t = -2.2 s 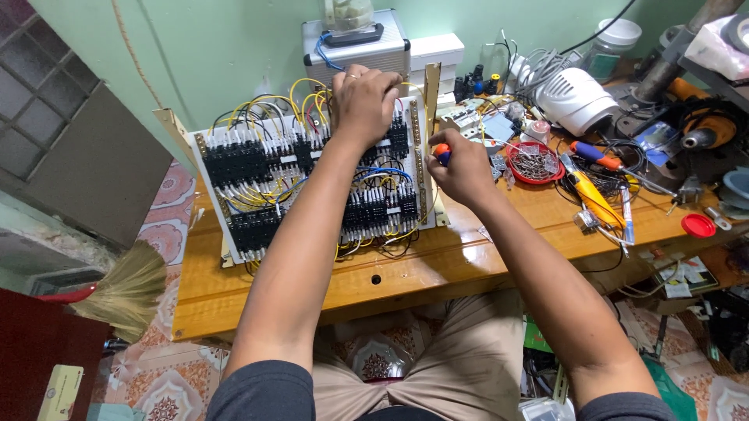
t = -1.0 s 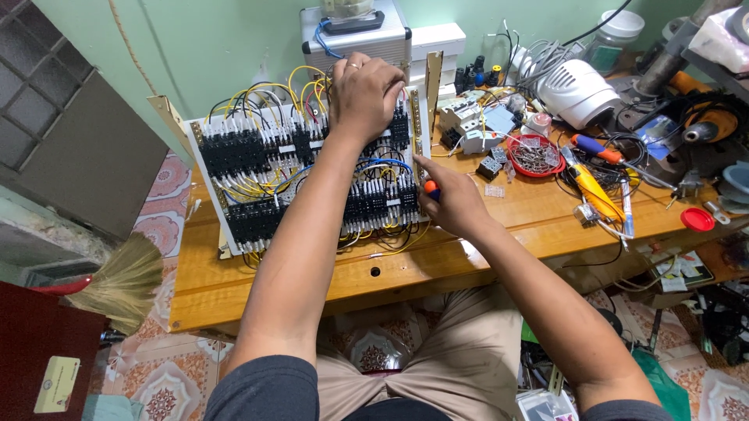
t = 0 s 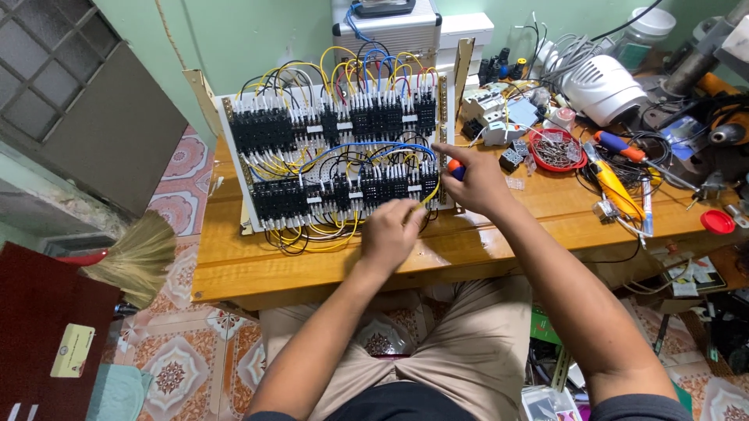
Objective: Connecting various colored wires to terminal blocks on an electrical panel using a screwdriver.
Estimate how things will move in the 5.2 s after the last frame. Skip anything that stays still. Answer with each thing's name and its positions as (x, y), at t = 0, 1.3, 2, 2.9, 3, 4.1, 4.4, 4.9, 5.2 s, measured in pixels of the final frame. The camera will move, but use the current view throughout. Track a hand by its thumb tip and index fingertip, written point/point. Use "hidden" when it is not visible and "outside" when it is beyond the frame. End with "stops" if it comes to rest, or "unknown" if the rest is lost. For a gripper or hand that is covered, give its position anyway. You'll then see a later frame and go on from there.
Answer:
orange and blue screwdriver: (455, 168) (459, 148) (460, 150) (458, 150) (461, 148) (400, 164) (405, 168) (432, 236) (451, 265)
long yellow wire: (437, 185) (404, 144) (400, 147) (401, 147) (403, 148) (377, 145) (378, 147) (388, 147) (385, 151)
left hand: (426, 213)/(422, 208) (327, 156)/(326, 153) (322, 178)/(325, 167) (320, 167)/(330, 156) (323, 165)/(332, 154) (320, 163)/(320, 156) (321, 170)/(321, 161) (321, 180)/(326, 173) (321, 176)/(324, 173)
right hand: (444, 175)/(432, 148) (432, 148)/(432, 143) (429, 151)/(430, 145) (431, 151)/(433, 146) (432, 151)/(433, 145) (393, 167)/(390, 144) (393, 170)/(389, 148) (405, 236)/(397, 213) (424, 266)/(418, 247)

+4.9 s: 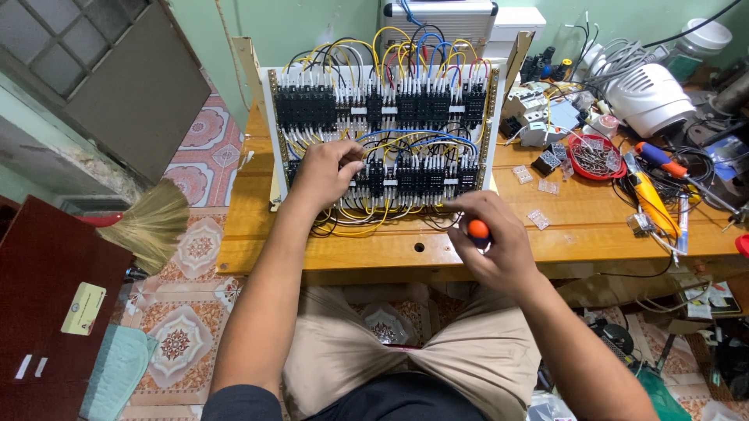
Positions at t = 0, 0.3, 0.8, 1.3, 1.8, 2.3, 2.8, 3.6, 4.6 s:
orange and blue screwdriver: (477, 230) (492, 262) (450, 257) (404, 244) (386, 215) (367, 211) (356, 205) (364, 206) (416, 216)
right hand: (448, 228)/(444, 203) (464, 260)/(459, 240) (418, 263)/(427, 243) (399, 258)/(407, 240) (378, 237)/(386, 218) (362, 235)/(361, 228) (351, 215)/(339, 210) (364, 224)/(361, 220) (430, 224)/(420, 228)

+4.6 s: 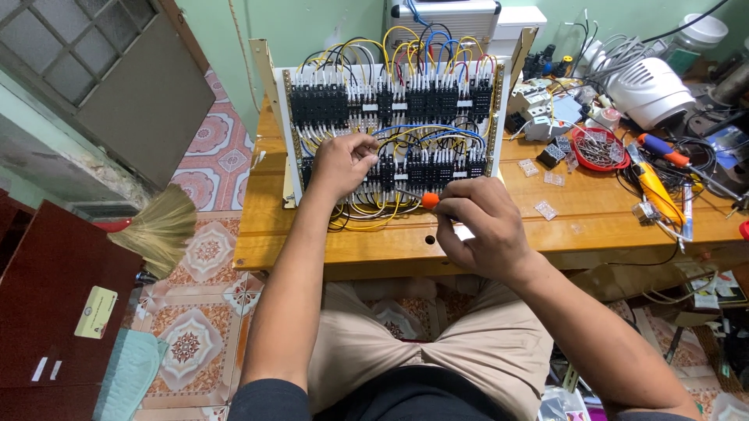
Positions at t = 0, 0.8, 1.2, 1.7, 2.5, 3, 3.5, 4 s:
orange and blue screwdriver: (432, 201) (392, 193) (388, 194) (380, 188) stops
right hand: (445, 209)/(436, 212) (395, 208)/(391, 210) (383, 218)/(386, 224) (385, 206)/(373, 190) (391, 203)/(373, 179) (382, 201)/(366, 189) (382, 194)/(376, 179) (378, 199)/(380, 192)

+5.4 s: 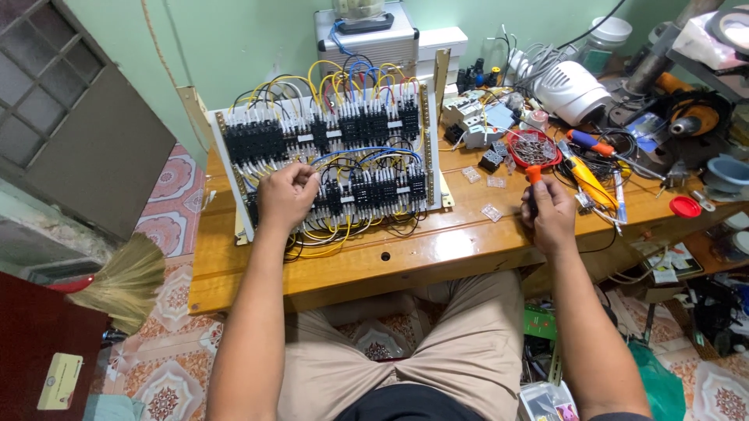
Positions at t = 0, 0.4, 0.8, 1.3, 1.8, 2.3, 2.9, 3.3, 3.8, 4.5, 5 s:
orange and blue screwdriver: (534, 175) (556, 173) (555, 170) (548, 169) (553, 171) (500, 231) (458, 253) (454, 260) (454, 257) (448, 244) (446, 248)
short yellow wire with white ends: hidden hidden hidden (495, 131) (519, 127) (362, 234) (349, 258) (345, 260) (344, 260) (340, 244) (344, 242)
left hand: (315, 179)/(315, 177) (325, 170)/(323, 160) (488, 149)/(485, 130) (485, 140)/(485, 134) (505, 132)/(498, 118) (406, 224)/(409, 220) (391, 244)/(393, 242) (389, 248)/(390, 249) (393, 247)/(391, 247) (389, 240)/(379, 236) (382, 238)/(386, 238)
right hand: (539, 181)/(530, 179) (562, 178)/(551, 176) (560, 177)/(551, 177) (554, 176)/(545, 173) (558, 177)/(549, 176) (460, 239)/(464, 225) (414, 252)/(419, 245) (407, 255)/(410, 252) (404, 255)/(408, 251) (407, 244)/(411, 235) (407, 247)/(414, 240)

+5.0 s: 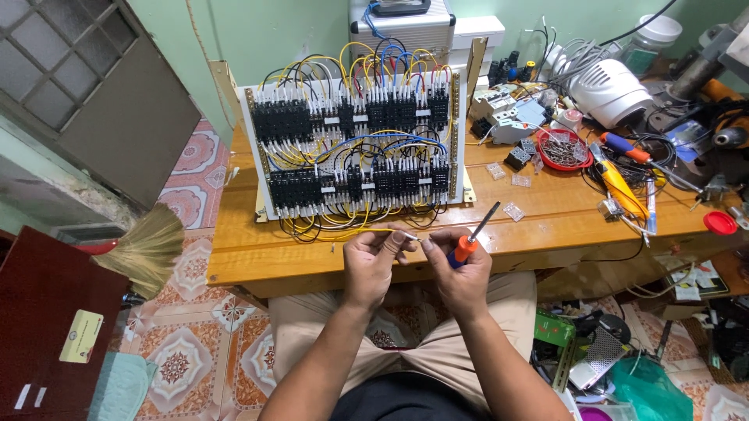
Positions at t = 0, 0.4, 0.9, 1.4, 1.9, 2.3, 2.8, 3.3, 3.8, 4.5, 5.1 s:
orange and blue screwdriver: (467, 246) (479, 236) (464, 236) (435, 228) (412, 200) (406, 195) (397, 194) (394, 188) (394, 192) (394, 191) (428, 187)
short yellow wire with white ends: (364, 230) (330, 155) (346, 145) (348, 143) (348, 154) (351, 159) (352, 158) (353, 156) (353, 151) (355, 142) (357, 137)
left hand: (403, 229)/(406, 230) (367, 161)/(369, 162) (382, 158)/(380, 159) stops
right hand: (427, 241)/(435, 234) (452, 240)/(458, 228) (459, 237)/(445, 230) (436, 237)/(446, 211) (413, 211)/(416, 207) (407, 207)/(408, 202) (386, 211)/(387, 206) (390, 205)/(378, 196) (390, 212)/(377, 197) (404, 214)/(397, 213) (444, 204)/(430, 202)

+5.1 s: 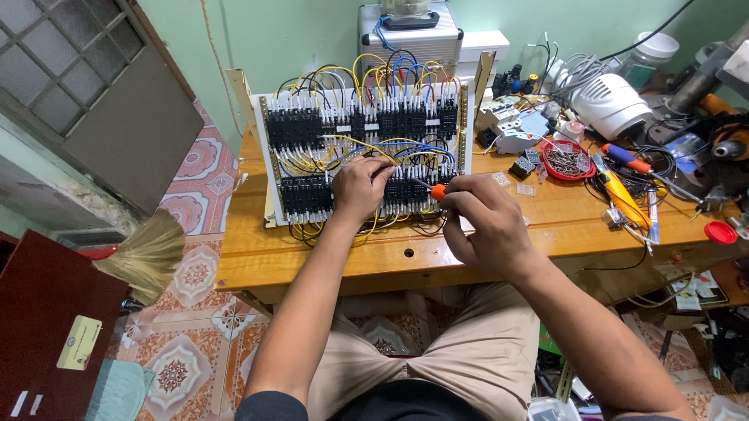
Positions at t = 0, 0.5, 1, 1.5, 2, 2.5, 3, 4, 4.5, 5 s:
orange and blue screwdriver: (439, 192) (429, 195) (420, 195) (411, 198) (404, 184) (408, 194) (402, 195) stops
right hand: (454, 208)/(441, 206) (443, 213)/(431, 209) (434, 211)/(425, 208) (419, 212)/(413, 210) (404, 209)/(398, 191) (404, 214)/(394, 192) (398, 207)/(403, 190) (405, 205)/(410, 194) (405, 211)/(405, 184) (398, 208)/(401, 201)

